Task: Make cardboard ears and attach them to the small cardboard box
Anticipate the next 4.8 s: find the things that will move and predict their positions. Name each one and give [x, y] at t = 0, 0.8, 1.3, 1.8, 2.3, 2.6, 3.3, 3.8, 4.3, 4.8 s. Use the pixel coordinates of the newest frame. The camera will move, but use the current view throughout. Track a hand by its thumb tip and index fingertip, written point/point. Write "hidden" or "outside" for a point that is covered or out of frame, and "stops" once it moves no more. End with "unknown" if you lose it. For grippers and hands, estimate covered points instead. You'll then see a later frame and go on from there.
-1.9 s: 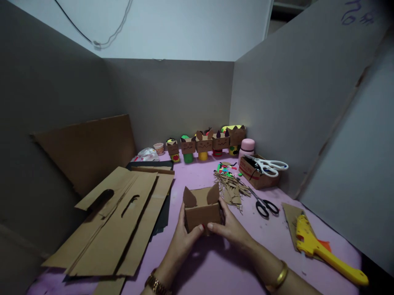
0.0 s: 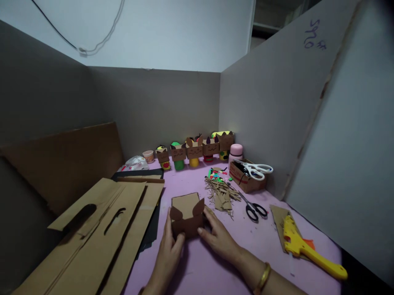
left hand: [181, 228]/[170, 211] [181, 229]/[169, 212] [183, 233]/[172, 211] [183, 232]/[172, 211] [184, 232]/[171, 211] [184, 233]/[173, 212] [182, 233]/[171, 211] [183, 233]/[166, 211] [182, 236]/[167, 212] [179, 236]/[164, 211]
right hand: [199, 229]/[200, 204] [199, 238]/[200, 207] [200, 241]/[200, 209] [200, 240]/[201, 207] [201, 241]/[201, 207] [201, 241]/[201, 207] [199, 241]/[200, 209] [199, 242]/[201, 208] [199, 242]/[201, 208] [207, 240]/[203, 205]

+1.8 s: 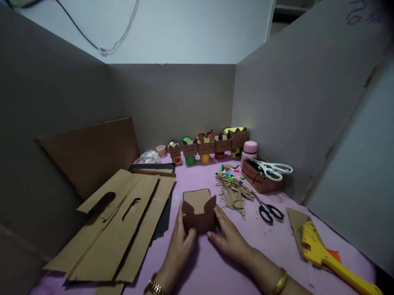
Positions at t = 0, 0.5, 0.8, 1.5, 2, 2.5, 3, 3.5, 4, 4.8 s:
left hand: [193, 224]/[183, 203] [194, 225]/[182, 204] [194, 226]/[184, 204] [193, 225]/[182, 204] [193, 225]/[177, 203] [192, 228]/[178, 204] [189, 228]/[176, 202] [169, 219]/[169, 212] [172, 218]/[168, 210] [173, 214]/[172, 212]
right hand: [210, 234]/[211, 203] [210, 235]/[211, 203] [211, 235]/[211, 202] [209, 235]/[210, 204] [208, 236]/[211, 203] [208, 236]/[211, 203] [216, 235]/[213, 201] [231, 203]/[225, 198] [256, 203]/[250, 197] [279, 166]/[280, 164]

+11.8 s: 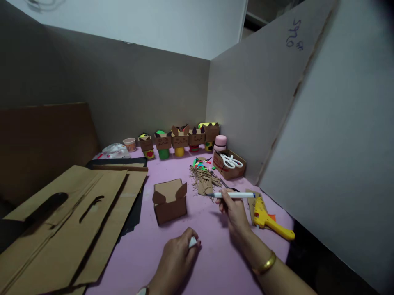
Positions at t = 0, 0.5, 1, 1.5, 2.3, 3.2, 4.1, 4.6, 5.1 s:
white marker with blue end: [234, 195] [201, 193] [208, 191] [229, 183] [228, 203] [228, 234] [226, 228] [223, 222] [245, 205]
white marker cap: [193, 242] [197, 245] [197, 245] [194, 244] [185, 240] [178, 238] [176, 237] [180, 237] [183, 230]
pointed cardboard scrap: hidden hidden hidden [216, 182] [210, 207] [184, 227] [184, 227] [195, 215] [209, 195]
left hand: [196, 242]/[198, 245] [194, 248]/[201, 251] [194, 248]/[201, 252] [197, 243]/[201, 248] [196, 232]/[198, 233] [191, 227]/[196, 224] [190, 227]/[196, 224] [193, 227]/[193, 224] [192, 229]/[191, 231]
right hand: [221, 189]/[218, 193] [198, 194]/[197, 185] [212, 186]/[205, 181] [226, 177]/[228, 176] [217, 194]/[220, 191] [202, 231]/[202, 233] [208, 211]/[206, 207] [208, 215]/[209, 204] [229, 187]/[224, 186]

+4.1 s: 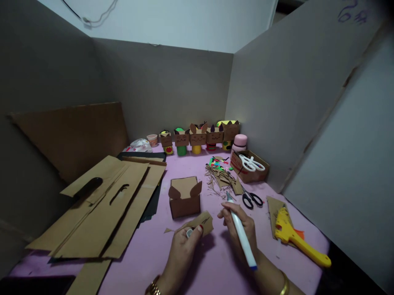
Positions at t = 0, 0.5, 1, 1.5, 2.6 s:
white marker with blue end: [241, 234] [239, 227] [265, 213] [238, 220] [220, 219]
white marker cap: [189, 233] [192, 233] [196, 227] [204, 230] [206, 231]
pointed cardboard scrap: [197, 224] [208, 214] [223, 194] stops
left hand: [203, 225]/[209, 223] [206, 226]/[206, 223] [205, 227]/[204, 229] [211, 230]/[217, 228] [210, 234]/[212, 236]
right hand: [223, 213]/[221, 207] [222, 216]/[224, 205] [248, 191]/[242, 188] [217, 219]/[220, 225] [237, 200]/[226, 197]

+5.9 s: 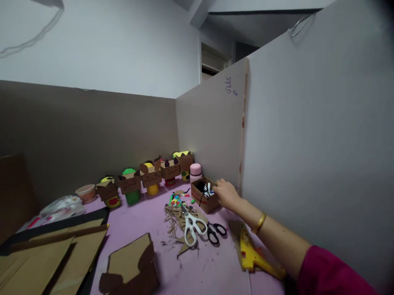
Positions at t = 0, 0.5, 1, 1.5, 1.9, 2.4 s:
white marker with blue end: hidden [219, 185] [237, 210] outside outside outside
cardboard box of pens: [206, 197] [205, 195] [215, 242] outside outside outside
right hand: [213, 197]/[213, 190] [204, 196]/[204, 190] [240, 251]/[250, 261] outside outside outside

